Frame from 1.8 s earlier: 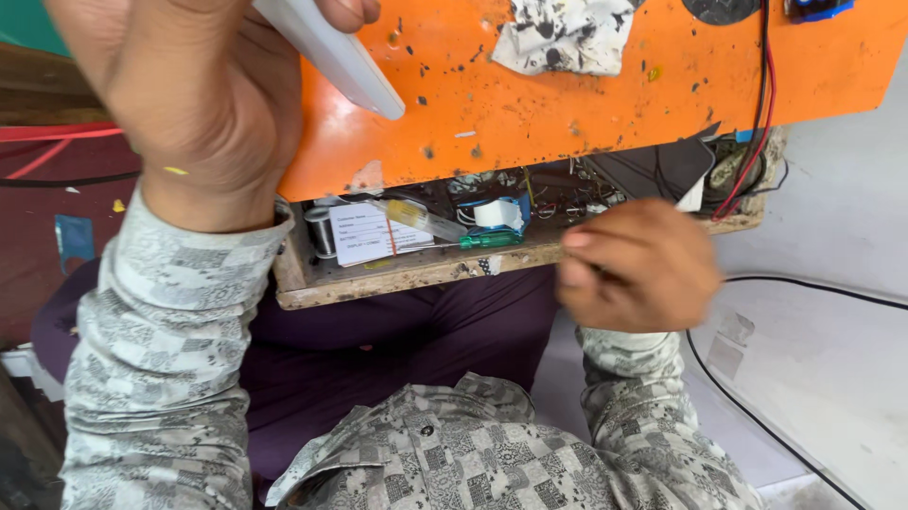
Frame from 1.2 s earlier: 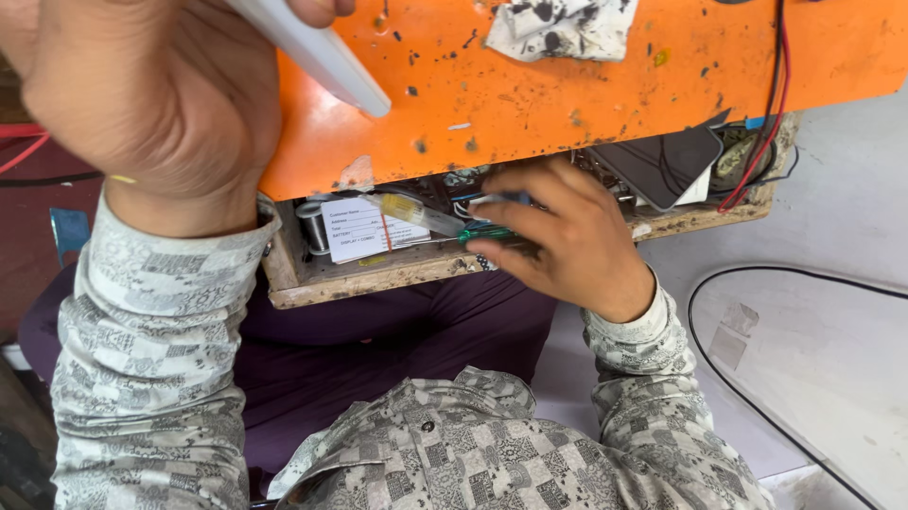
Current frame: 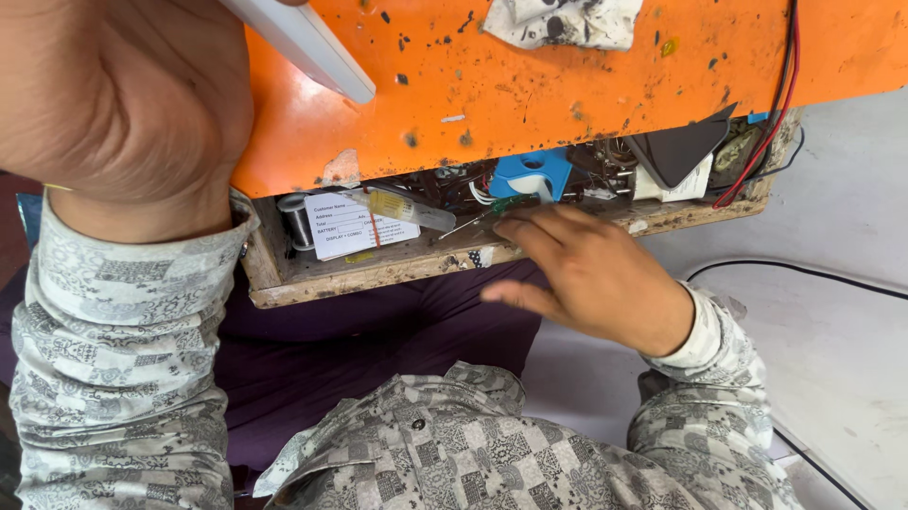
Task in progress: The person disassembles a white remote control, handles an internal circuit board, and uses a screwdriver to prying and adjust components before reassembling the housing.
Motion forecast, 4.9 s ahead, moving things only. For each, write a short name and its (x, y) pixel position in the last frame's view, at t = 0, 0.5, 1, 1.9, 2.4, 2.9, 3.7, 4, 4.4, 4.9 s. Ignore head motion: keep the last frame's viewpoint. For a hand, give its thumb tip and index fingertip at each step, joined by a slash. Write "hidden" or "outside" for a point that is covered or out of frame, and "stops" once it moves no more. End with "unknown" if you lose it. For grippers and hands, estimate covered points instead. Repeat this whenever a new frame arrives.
white remote control: (305, 42) (310, 39) (315, 33) (298, 22) outside outside outside outside (272, 2) outside
left hand: outside outside outside outside outside outside (394, 60)/outside (400, 74)/outside (402, 89)/outside (378, 104)/outside
right hand: (487, 306)/(505, 228) (440, 304)/(455, 211) (441, 297)/(458, 218) (457, 271)/(447, 244) (505, 202)/(496, 93) unknown

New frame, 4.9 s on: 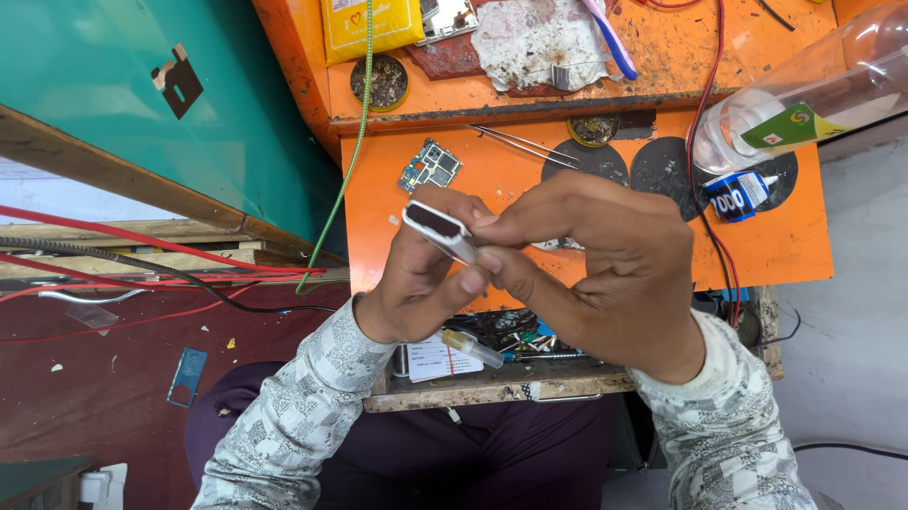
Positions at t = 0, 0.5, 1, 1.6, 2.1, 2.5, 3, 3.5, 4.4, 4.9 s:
white remote control: (443, 235) (406, 197) (406, 198) (424, 221) (399, 189) (387, 186) (391, 184) (388, 185) (405, 205) (404, 197)
small metal pry blade: hidden (445, 213) (444, 219) (441, 227) (453, 235) (443, 220) (440, 210) (439, 216) (438, 228) (481, 194)
left hand: (474, 275)/(478, 222) (386, 200)/(420, 180) (406, 214)/(427, 187) (412, 233)/(432, 188) (408, 193)/(396, 146) (403, 185)/(390, 141) (407, 186)/(402, 145) (415, 192)/(404, 161) (425, 205)/(416, 174) (399, 179)/(410, 130)
right hand: (487, 253)/(492, 227) (460, 229)/(456, 203) (461, 225)/(461, 210) (462, 240)/(451, 217) (469, 248)/(462, 226) (452, 234)/(448, 209) (456, 225)/(448, 205) (452, 232)/(450, 219) (460, 235)/(452, 227) (482, 188)/(490, 182)

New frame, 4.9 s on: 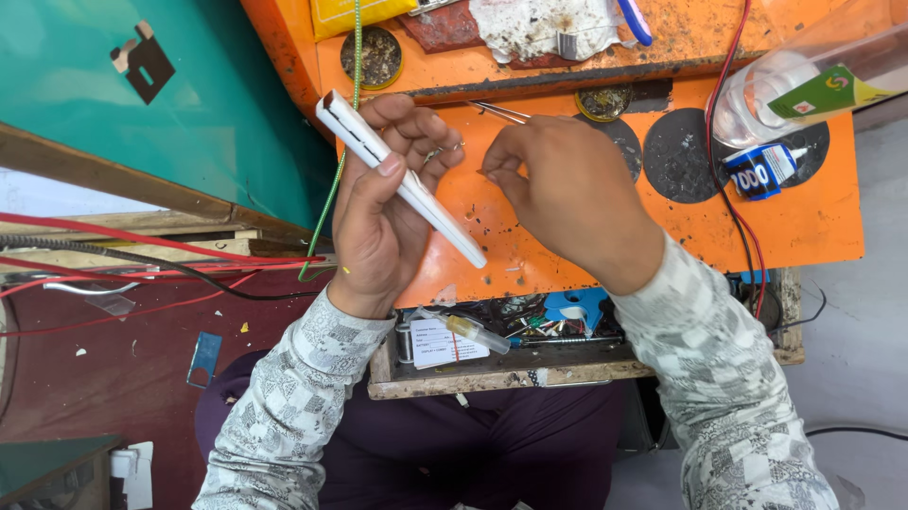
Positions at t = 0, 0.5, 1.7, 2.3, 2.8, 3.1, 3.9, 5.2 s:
white remote control: (400, 178) (400, 152) (423, 135) (431, 130) (438, 129) (423, 145) (390, 158) (366, 158)
small metal pry blade: (482, 173) hidden hidden (511, 194) (511, 194) (508, 192) (502, 186) (443, 191)
left hand: (393, 159)/(404, 106) (399, 170)/(365, 73) (459, 198)/(351, 81) (470, 206)/(387, 92) (475, 208)/(396, 88) (454, 200)/(414, 103) (377, 166)/(357, 119) (388, 142)/(351, 122)
right hand: (484, 167)/(492, 160) (438, 248)/(408, 144) (456, 230)/(426, 133) (465, 220)/(432, 130) (462, 224)/(435, 128) (459, 229)/(429, 139) (506, 197)/(515, 178) (454, 205)/(452, 187)

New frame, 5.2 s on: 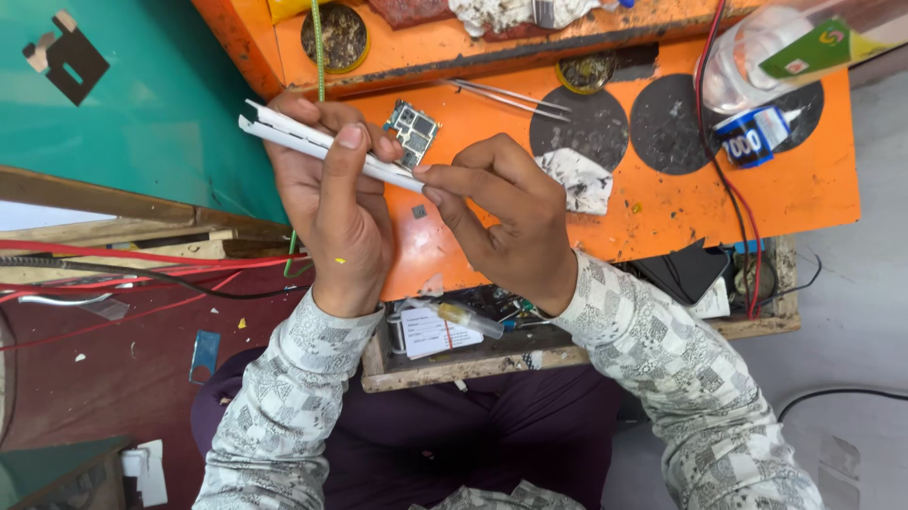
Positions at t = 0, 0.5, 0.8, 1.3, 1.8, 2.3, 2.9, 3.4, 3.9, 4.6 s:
small metal pry blade: (418, 177) (418, 182) (421, 186) (428, 187) hidden hidden hidden hidden hidden (459, 189)
left hand: (355, 129)/(314, 108) (354, 132)/(317, 121) (365, 141)/(330, 133) (371, 149)/(335, 130) (336, 128)/(304, 119) (332, 133)/(300, 115) (322, 130)/(291, 116) (337, 140)/(301, 118) (337, 141)/(299, 118) (341, 134)/(257, 64)
right hand: (431, 191)/(427, 173) (433, 197)/(425, 178) (445, 200)/(428, 182) (449, 200)/(434, 185) (457, 204)/(435, 186) (458, 203)/(450, 193) (462, 201)/(457, 196) (477, 206)/(446, 194) (465, 214)/(452, 196) (484, 193)/(478, 183)

